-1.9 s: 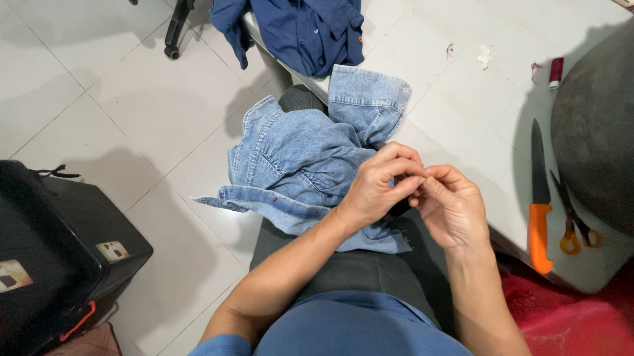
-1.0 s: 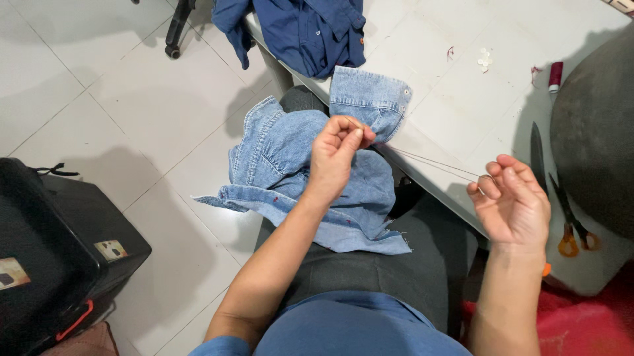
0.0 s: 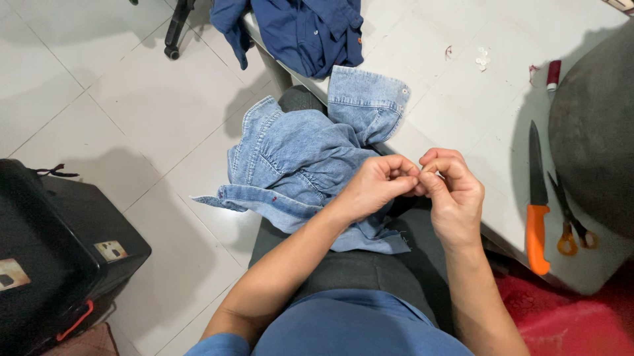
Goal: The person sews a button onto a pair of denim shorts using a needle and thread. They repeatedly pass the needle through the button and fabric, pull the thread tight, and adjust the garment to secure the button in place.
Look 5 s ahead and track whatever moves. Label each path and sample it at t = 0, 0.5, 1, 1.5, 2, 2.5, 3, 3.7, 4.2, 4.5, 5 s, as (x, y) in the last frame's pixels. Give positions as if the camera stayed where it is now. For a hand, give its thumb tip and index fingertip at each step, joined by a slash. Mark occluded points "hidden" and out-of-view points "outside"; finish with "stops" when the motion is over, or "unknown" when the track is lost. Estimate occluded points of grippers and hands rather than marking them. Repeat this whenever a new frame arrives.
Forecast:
light blue denim garment: (309, 160) (309, 160) (309, 160) (309, 160) (309, 160) (309, 160) (309, 160) (299, 180) (315, 167) (309, 160) (291, 158)
needle with dark red thread: (421, 170) (420, 173) (418, 176) (430, 175) (445, 144) (443, 132) (429, 127) (396, 156) (397, 154) (397, 153) hidden
left hand: (415, 179)/(421, 178) (416, 179)/(419, 180) (414, 182)/(416, 184) (410, 187)/(412, 190) (381, 178)/(380, 183) (313, 165)/(318, 170) (371, 184)/(366, 183) (270, 200)/(271, 191) (298, 157)/(296, 151) (283, 181)/(283, 177) (286, 197)/(272, 172)
right hand: (425, 171)/(425, 175) (430, 168)/(432, 170) (430, 164)/(433, 166) (455, 146)/(458, 152) (508, 103)/(504, 113) (546, 112)/(544, 113) (484, 90)/(488, 89) (340, 221)/(336, 209) (423, 140)/(428, 148) (384, 178)/(389, 187) (326, 180)/(327, 167)

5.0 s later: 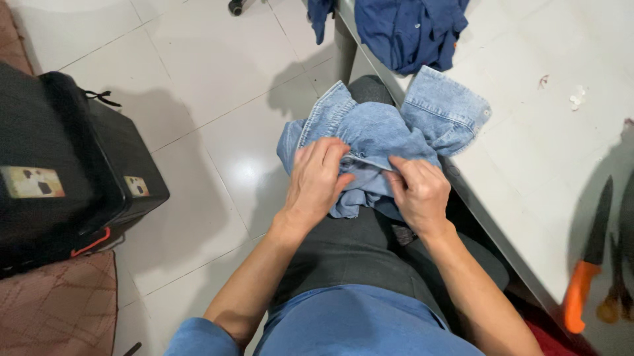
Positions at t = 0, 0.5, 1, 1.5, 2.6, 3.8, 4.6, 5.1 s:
light blue denim garment: (378, 143) (375, 146) (378, 138) (398, 123) (423, 109) (413, 102) (399, 113) (390, 135)
needle with dark red thread: hidden hidden hidden hidden (505, 157) (510, 155) (506, 160) (469, 159)
small white button: hidden hidden hidden hidden hidden (581, 93) (495, 138) (426, 174)
left hand: (349, 180)/(347, 152) (314, 157)/(322, 150) (355, 198)/(351, 185) (394, 172)/(394, 173) (398, 137)/(400, 132) (403, 136)/(411, 134) (407, 151)/(407, 144) (408, 185)/(411, 174)
right hand: (391, 175)/(398, 162) (390, 182)/(391, 187) (404, 189)/(401, 186) (502, 161)/(502, 156) (588, 102)/(594, 101) (580, 104)/(585, 100) (559, 111)/(558, 108) (432, 174)/(431, 173)

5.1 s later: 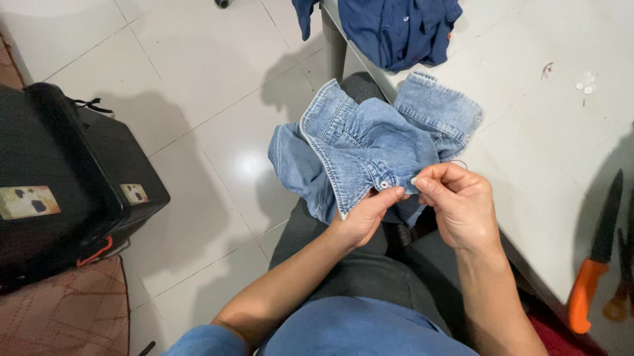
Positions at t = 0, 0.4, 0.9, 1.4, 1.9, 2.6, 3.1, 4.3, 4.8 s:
needle with dark red thread: (459, 164) (452, 176) hidden hidden hidden hidden hidden hidden hidden
small white button: (414, 181) (412, 197) (416, 198) (409, 202) (397, 206) (393, 204) (386, 198) (383, 206) (386, 207)
left hand: (397, 191)/(399, 179) (399, 207)/(403, 191) (391, 201)/(398, 194) (401, 218)/(404, 195) (388, 211)/(392, 204) (386, 209)/(390, 201) (382, 197)/(384, 192) (382, 206)/(382, 206) (384, 208)/(385, 207)
right hand: (420, 180)/(420, 179) (417, 197)/(417, 194) (424, 197)/(422, 195) (414, 202)/(416, 198) (402, 205)/(403, 203) (399, 206)/(399, 204) (411, 223)/(412, 220) (392, 210)/(391, 204) (396, 209)/(394, 203)

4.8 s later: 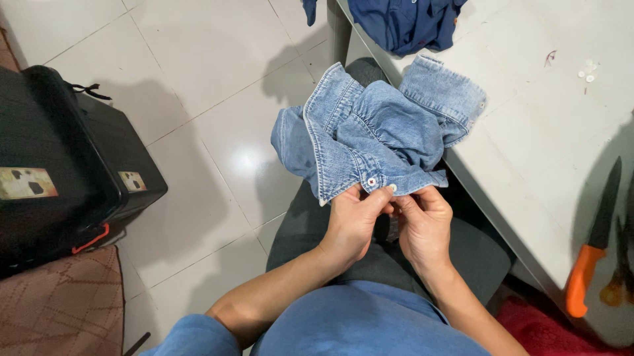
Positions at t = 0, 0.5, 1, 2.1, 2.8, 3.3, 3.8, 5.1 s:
small white button: (392, 188) (391, 187) (395, 189) (395, 192) (397, 192) (400, 191) (399, 190) (409, 190)
left hand: (390, 188)/(391, 187) (389, 188)/(390, 188) (392, 189)/(393, 195) (392, 193)/(392, 198) (393, 192)/(390, 200) (397, 192)/(393, 200) (396, 191)/(393, 198) (406, 192)/(400, 195)
right hand: (401, 192)/(400, 185) (401, 191)/(401, 183) (404, 189)/(403, 181) (405, 189)/(404, 181) (405, 188)/(405, 182) (408, 187)/(407, 181) (405, 188)/(405, 182) (422, 201)/(417, 201)

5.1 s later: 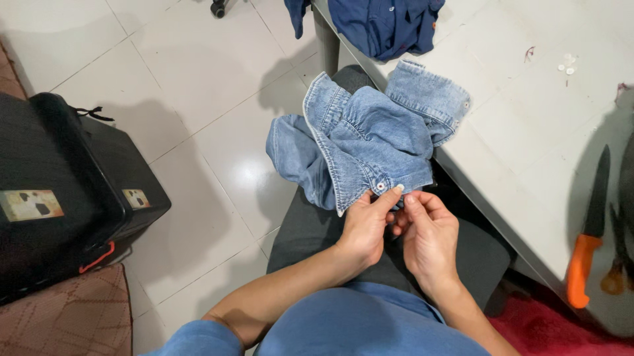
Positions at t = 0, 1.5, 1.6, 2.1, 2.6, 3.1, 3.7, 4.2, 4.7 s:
light blue denim garment: (365, 138) (378, 166) (376, 168) (413, 155) (418, 174) (368, 187) (385, 132) (381, 146) (384, 151)
needle with dark red thread: hidden hidden hidden hidden (483, 145) (306, 177) (345, 141) (373, 114) (370, 116)
small white button: (400, 187) (465, 215) (470, 211) hidden hidden hidden hidden hidden (424, 190)
left hand: (397, 189)/(391, 193) (379, 145)/(375, 121) (374, 139)/(374, 122) (378, 198)/(365, 168) (439, 125)/(478, 123) (253, 207)/(256, 149) (417, 197)/(414, 172) (419, 187)/(414, 176) (417, 193)/(415, 185)
right hand: (413, 197)/(408, 197) (470, 212)/(465, 200) (475, 206)/(469, 197) (525, 102)/(513, 96) (486, 217)/(483, 211) (456, 216)/(458, 211) (430, 196)/(430, 197) (428, 185)/(427, 186) (508, 160)/(492, 147)

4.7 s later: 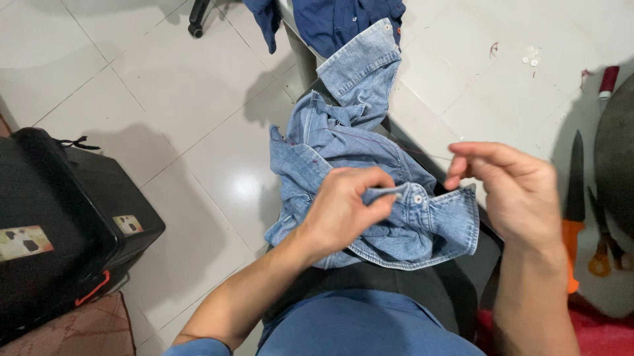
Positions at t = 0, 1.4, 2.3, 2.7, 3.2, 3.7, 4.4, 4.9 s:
light blue denim garment: (357, 161) (351, 165) (344, 168) (345, 167) (342, 165) (342, 166) (345, 158) (344, 156)
needle with dark red thread: (342, 129) (329, 126) (320, 129) (319, 129) (318, 129) (318, 127) (312, 129) hidden
small white button: (398, 196) (402, 213) (396, 201) (399, 200) (399, 198) (401, 200) hidden hidden
left hand: (392, 200)/(389, 192) (398, 215)/(397, 211) (394, 202)/(390, 200) (396, 200)/(393, 200) (397, 198)/(395, 199) (398, 204)/(391, 199) (391, 206)/(382, 194) (387, 170)/(387, 164)
right hand: (476, 160)/(459, 149) (418, 193)/(414, 193) (412, 194)/(406, 196) (410, 193)/(407, 194) (407, 192)/(405, 192) (437, 172)/(435, 169) (415, 201)/(417, 195) (423, 189)/(423, 188)

